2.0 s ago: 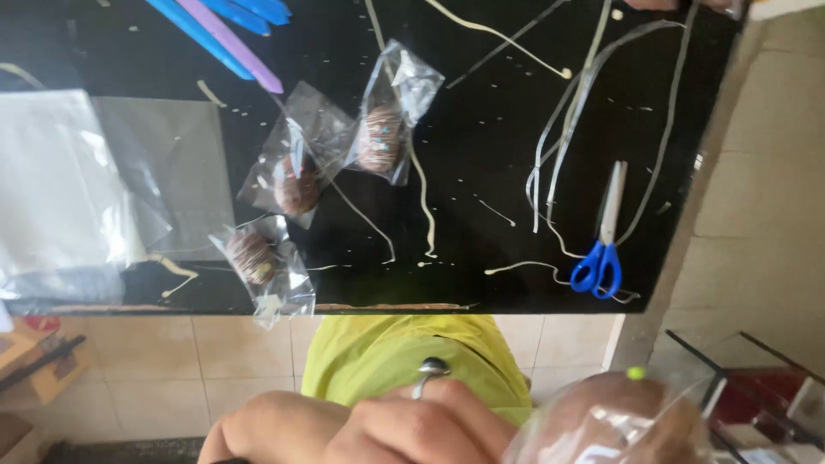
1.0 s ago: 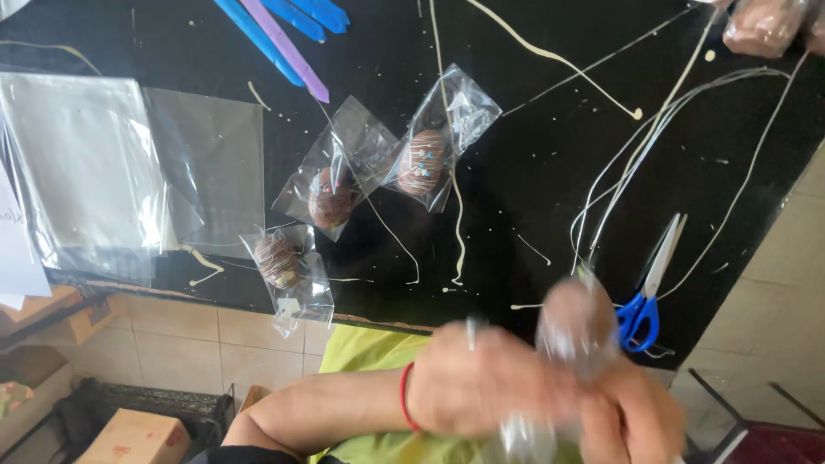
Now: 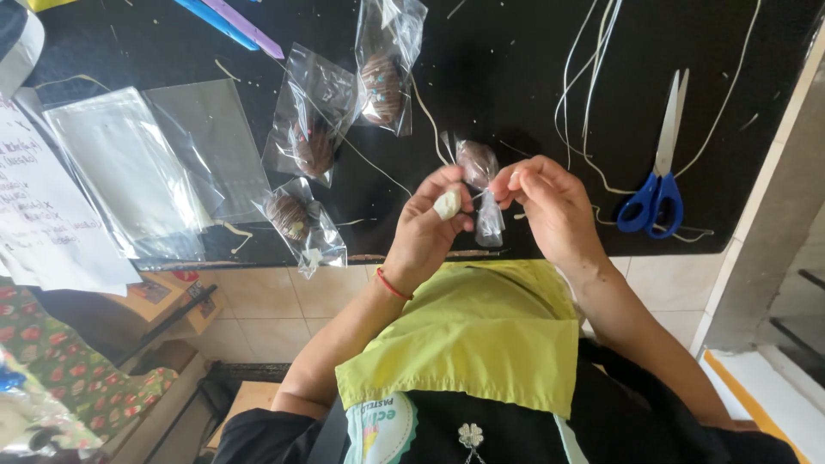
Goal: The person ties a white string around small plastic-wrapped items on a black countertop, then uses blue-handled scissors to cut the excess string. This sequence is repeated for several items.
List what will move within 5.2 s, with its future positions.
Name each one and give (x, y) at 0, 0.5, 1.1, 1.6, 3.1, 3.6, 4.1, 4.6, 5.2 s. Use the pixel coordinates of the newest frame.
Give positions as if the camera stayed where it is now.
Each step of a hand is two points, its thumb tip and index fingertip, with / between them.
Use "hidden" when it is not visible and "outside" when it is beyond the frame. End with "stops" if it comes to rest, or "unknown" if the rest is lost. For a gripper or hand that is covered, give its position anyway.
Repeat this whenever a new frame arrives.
chocolate egg in clear plastic bag: (478, 174) (466, 185) (461, 175) (470, 176) (450, 178) (464, 167) (464, 160) (467, 186) (469, 184)
white string tie: (480, 195) (481, 209) (453, 192) (475, 163) (480, 173) (471, 191) (465, 237) (474, 206) (478, 206)
left hand: (456, 197)/(462, 175) (445, 217)/(460, 218) (446, 200)/(457, 205) (461, 194)/(471, 195) (472, 213)/(466, 207) (481, 203)/(478, 200) (477, 208)/(466, 214) (476, 222)/(477, 216) (473, 222)/(476, 209)
right hand: (523, 176)/(515, 190) (476, 212)/(472, 213) (483, 202)/(476, 196) (509, 171)/(507, 171) (480, 196)/(463, 189) (480, 229)/(472, 201) (458, 235)/(439, 211) (470, 194)/(492, 184) (483, 216)/(480, 218)

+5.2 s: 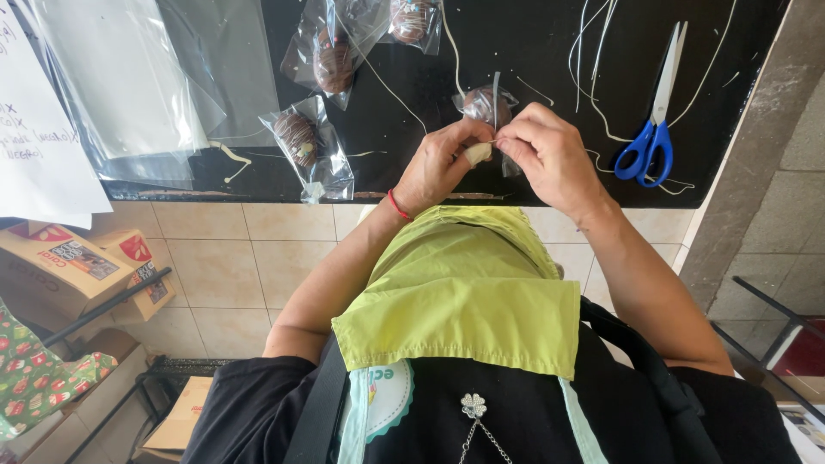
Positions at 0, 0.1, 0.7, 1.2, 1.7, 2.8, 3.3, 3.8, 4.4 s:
chocolate egg in clear plastic bag: (486, 110) (487, 109) (487, 108) (485, 113) (488, 114) (477, 120) (478, 118) (472, 127) (472, 118)
white string tie: (495, 129) (497, 129) (485, 149) (498, 144) (491, 147) (487, 147) (480, 150) (502, 155) (499, 159)
left hand: (488, 147)/(492, 134) (488, 153)/(491, 135) (478, 158)/(476, 156) (464, 176)/(477, 159) (473, 127)/(472, 154) (478, 180)/(471, 178) (481, 167)/(475, 165) (497, 164)/(498, 158) (491, 150)/(488, 154)
right hand: (499, 138)/(496, 141) (498, 142)/(496, 146) (496, 142)/(490, 139) (518, 138)/(517, 148) (535, 119)/(539, 139) (526, 109)/(524, 131) (485, 163)/(481, 141) (505, 152)/(501, 155) (507, 156)/(503, 161)

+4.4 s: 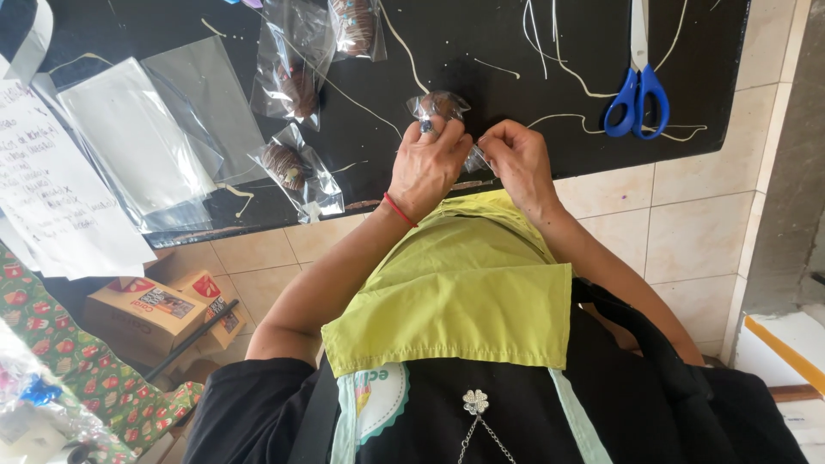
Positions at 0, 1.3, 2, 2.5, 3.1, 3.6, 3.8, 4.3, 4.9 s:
chocolate egg in clear plastic bag: (442, 111) (457, 140) (461, 134) (445, 123) (450, 128) (436, 121) (439, 125) (430, 133) (430, 133)
white string tie: (474, 146) (450, 105) (454, 103) (454, 126) (451, 139) (448, 149) (441, 158) (442, 161) (431, 159)
left hand: (463, 138)/(462, 143) (451, 118)/(457, 119) (445, 124)/(461, 118) (457, 138)/(447, 123) (448, 125)/(448, 127) (446, 160)/(445, 154) (439, 167)/(443, 158) (420, 164)/(427, 169) (402, 158)/(405, 165)
right hand: (482, 140)/(479, 147) (459, 121)/(447, 118) (462, 107)/(458, 103) (463, 120)/(461, 124) (459, 118)/(456, 126) (449, 154)/(447, 154) (446, 161)/(445, 158) (445, 170)/(456, 163) (443, 166)/(438, 164)

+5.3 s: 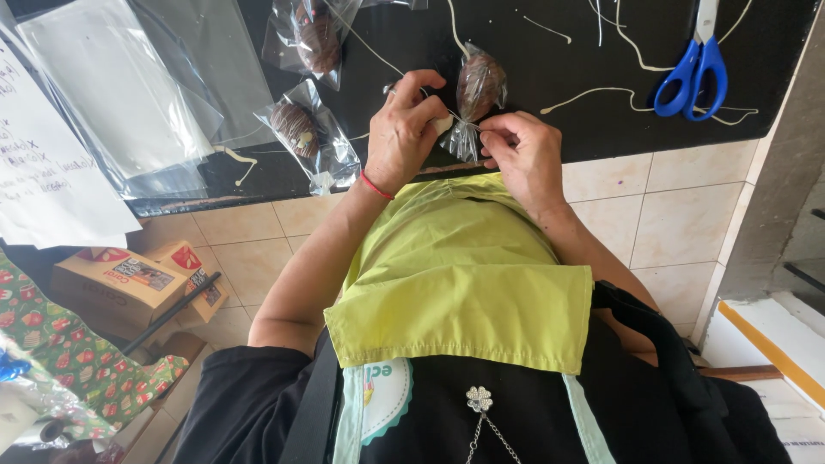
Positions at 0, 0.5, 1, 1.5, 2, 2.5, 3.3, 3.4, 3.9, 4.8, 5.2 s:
left hand: (428, 123)/(441, 124) (438, 120)/(450, 117) (424, 119)/(437, 115) (429, 109)/(425, 106) (468, 133)/(454, 121) (465, 127)/(462, 126) (435, 114)/(448, 121) (434, 112)/(446, 120) (460, 134)/(452, 114) (439, 125)/(452, 121) (456, 121)/(458, 119)
right hand: (482, 135)/(477, 129) (481, 131)/(480, 130) (492, 123)/(489, 124) (501, 124)/(501, 116) (480, 135)/(485, 122) (485, 126)/(481, 123) (492, 132)/(497, 143) (496, 132)/(497, 144) (481, 135)/(499, 114) (508, 117)/(505, 125) (508, 114)/(499, 88)

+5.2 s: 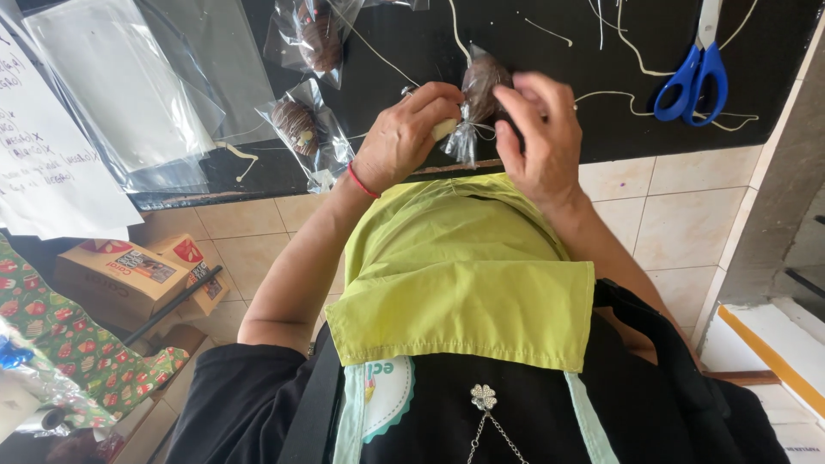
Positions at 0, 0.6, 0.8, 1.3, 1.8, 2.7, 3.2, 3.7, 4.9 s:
chocolate egg in clear plastic bag: (481, 92) (463, 114) (461, 124) (462, 126) (470, 128) (476, 134) (481, 135) stops
white string tie: (472, 125) (453, 130) (447, 129) (454, 118) (460, 109) (472, 122) (479, 121) (481, 123) (511, 116)
left hand: (455, 123)/(457, 122) (447, 90)/(454, 87) (467, 73)/(467, 76) (428, 162)/(431, 148) (443, 128)/(453, 117) (458, 137)/(468, 126) (462, 136)/(468, 131) (466, 120)/(473, 133) (485, 132)/(486, 128)
right hand: (507, 118)/(498, 92) (483, 115)/(457, 96) (477, 130)/(463, 106) (462, 151)/(479, 95) (452, 85)/(458, 98) (475, 115)/(470, 118) (483, 110)/(483, 118) (491, 110)/(492, 119) (595, 80)/(591, 64)

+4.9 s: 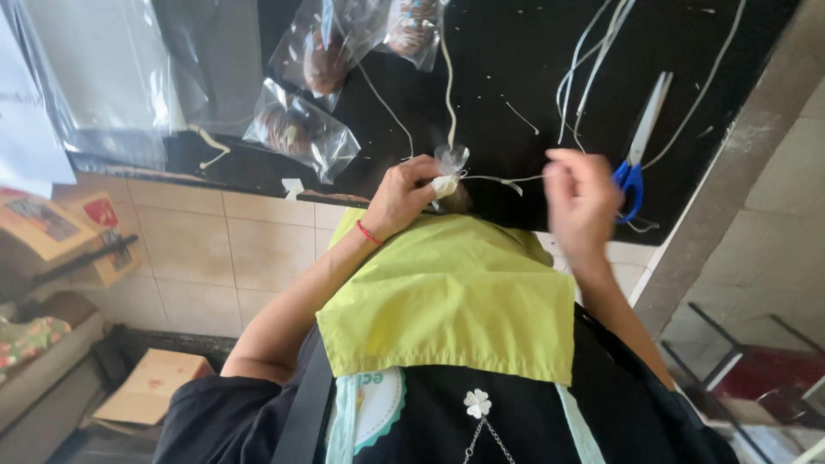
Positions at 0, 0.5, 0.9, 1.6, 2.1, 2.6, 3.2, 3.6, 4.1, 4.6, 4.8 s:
chocolate egg in clear plastic bag: (451, 186) (442, 144) (452, 143) (474, 155) (468, 157) (469, 158) (469, 157) (463, 159) (462, 162) (463, 174) (462, 172)
white string tie: (477, 178) (478, 121) (488, 136) (501, 155) (485, 154) (485, 155) (484, 153) (489, 147) (482, 149) stops
blue-handled scissors: (634, 160) (634, 162) (624, 202) (571, 180) stops
left hand: (452, 185)/(454, 181) (444, 141)/(450, 139) (460, 135)/(460, 138) (478, 146)/(483, 145) (472, 145)/(484, 130) (471, 141)/(477, 134) (467, 135)/(477, 126) (462, 157)/(468, 136) (464, 154)/(463, 149) stops
right hand: (549, 169)/(548, 155) (606, 201)/(634, 191) (615, 235)/(637, 210) (494, 168)/(506, 142) (505, 147)/(491, 139) (504, 154)/(500, 142) (486, 155)/(482, 151) (485, 156)/(480, 154) (480, 158)/(477, 155) stops

